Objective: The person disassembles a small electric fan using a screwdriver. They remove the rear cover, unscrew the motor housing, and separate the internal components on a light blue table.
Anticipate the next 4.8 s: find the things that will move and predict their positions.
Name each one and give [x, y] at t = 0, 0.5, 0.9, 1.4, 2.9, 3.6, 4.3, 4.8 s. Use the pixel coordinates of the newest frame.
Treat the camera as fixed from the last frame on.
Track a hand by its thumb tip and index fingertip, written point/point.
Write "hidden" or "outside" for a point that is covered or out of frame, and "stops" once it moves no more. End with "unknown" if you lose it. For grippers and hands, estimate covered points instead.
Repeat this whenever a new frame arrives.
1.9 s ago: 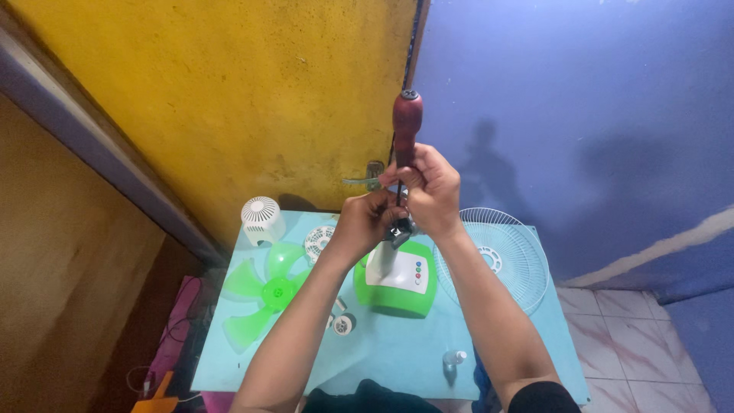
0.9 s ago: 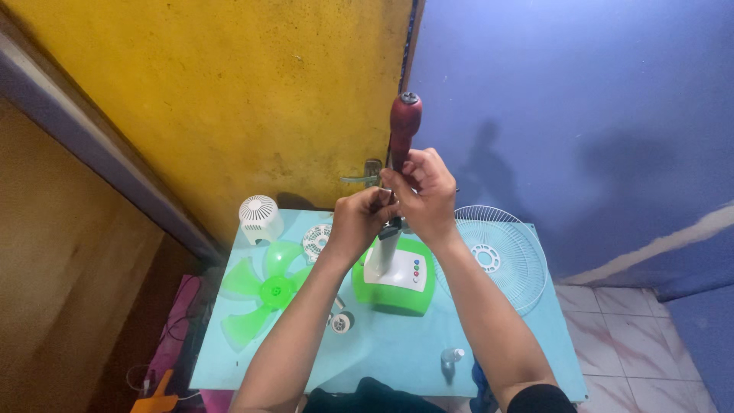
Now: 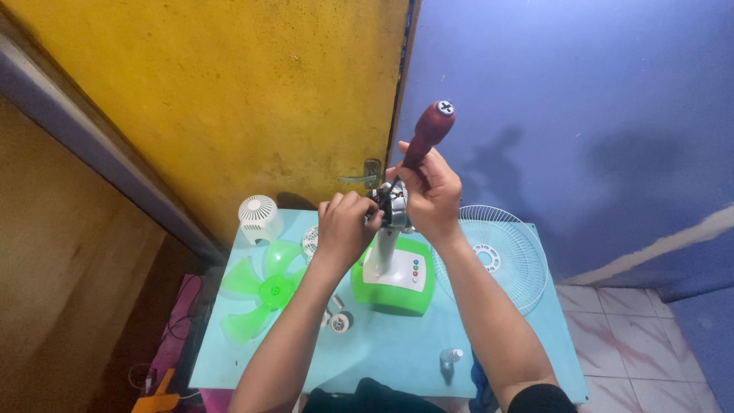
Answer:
red-handled screwdriver: [420, 147] [442, 152] [459, 195] [405, 272] [427, 288] [437, 240] [435, 235] [435, 216]
left hand: [380, 216]/[375, 210] [381, 212]/[372, 209] [363, 247]/[354, 245] [349, 315]/[344, 314] [366, 257]/[359, 237] [389, 242]/[388, 224] [395, 242]/[394, 227] [395, 235]/[390, 219]
right hand: [401, 168]/[401, 148] [419, 168]/[422, 151] [432, 214]/[436, 194] [393, 288]/[393, 274] [413, 298]/[415, 286] [417, 229]/[425, 221] [416, 229]/[419, 226] [416, 218]/[416, 215]

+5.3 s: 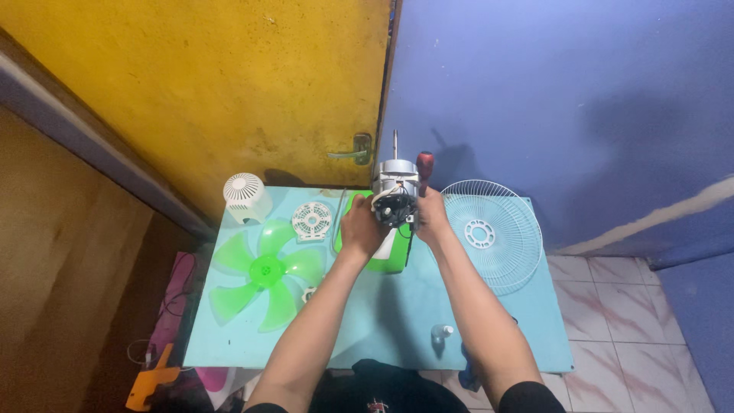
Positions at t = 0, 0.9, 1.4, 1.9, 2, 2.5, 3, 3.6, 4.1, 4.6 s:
red-handled screwdriver: [423, 181] [454, 205] [502, 257] [533, 285] [526, 288] [495, 299] [495, 296] [490, 293] [490, 290] [485, 296]
fan body with green base and exposed motor: [388, 220] [389, 219] [411, 226] [422, 233] [420, 231] [410, 232] stops
left hand: [390, 216]/[381, 200] [400, 231]/[366, 187] [418, 227]/[415, 179] [430, 227]/[444, 200] [430, 228]/[436, 201] [423, 206]/[417, 191] [422, 204]/[413, 194] stops
right hand: [405, 191]/[403, 184] [444, 199]/[447, 194] [498, 265]/[531, 255] [529, 307]/[578, 313] [524, 309]/[572, 314] [493, 316]/[533, 323] [490, 314]/[529, 318] [487, 314]/[527, 317] [487, 313]/[526, 320] [480, 318]/[519, 325]

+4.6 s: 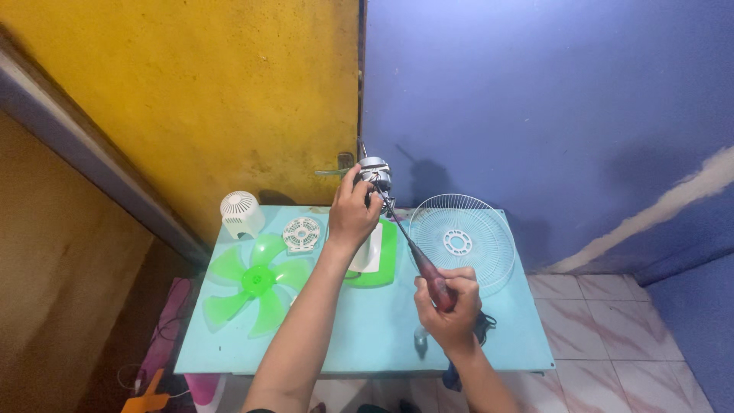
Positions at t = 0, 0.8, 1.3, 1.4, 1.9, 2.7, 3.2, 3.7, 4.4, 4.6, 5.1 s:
left hand: [375, 194]/[370, 187] [377, 195]/[371, 187] [377, 196]/[371, 187] [376, 195]/[371, 187] [375, 193]/[370, 184] [375, 195]/[373, 167] stops
right hand: [420, 281]/[448, 281] [413, 294]/[429, 294] [412, 290]/[431, 293] [412, 290]/[432, 293] [409, 289]/[439, 283] [411, 288]/[426, 276] [410, 286]/[433, 272] [413, 282]/[430, 263] [422, 283]/[438, 268] [416, 293]/[441, 276] [417, 291]/[445, 272]

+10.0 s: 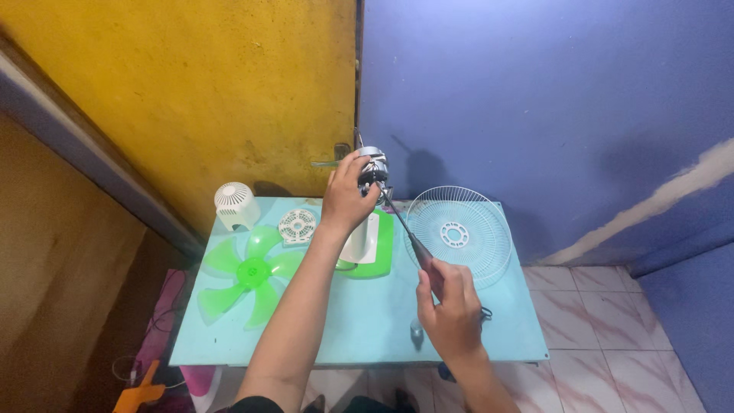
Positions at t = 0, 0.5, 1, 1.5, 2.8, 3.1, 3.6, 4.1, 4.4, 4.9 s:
red-handled screwdriver: [420, 250] [446, 248] [444, 252] [436, 250] [420, 255] [411, 255] [405, 253] [408, 253] stops
right hand: [422, 274]/[434, 261] [450, 268]/[463, 260] [453, 267]/[462, 261] [442, 264]/[452, 258] [418, 273]/[434, 262] [410, 277]/[421, 262] [404, 281]/[411, 261] [409, 282]/[410, 259] [410, 279]/[419, 254] [414, 279]/[422, 253]

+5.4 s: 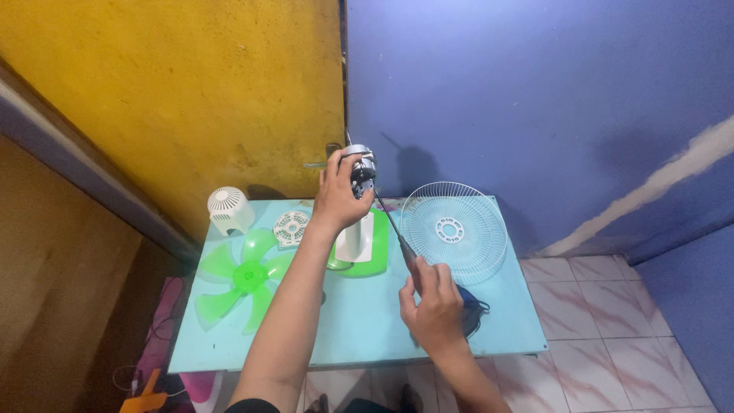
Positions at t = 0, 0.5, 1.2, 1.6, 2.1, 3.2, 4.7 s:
red-handled screwdriver: [407, 251] [401, 251] [405, 253] [404, 253] [404, 252] [409, 253] [417, 263]
left hand: [368, 191]/[358, 155] [370, 192]/[358, 155] [368, 192]/[357, 156] [369, 192]/[358, 155] [369, 192]/[358, 155] [368, 191]/[357, 154] [412, 247]/[413, 239]
right hand: [412, 281]/[418, 258] [403, 285]/[409, 258] [409, 286]/[419, 258] [409, 284]/[415, 263] [408, 282]/[415, 261] [416, 286]/[422, 263] [429, 286]/[427, 280]

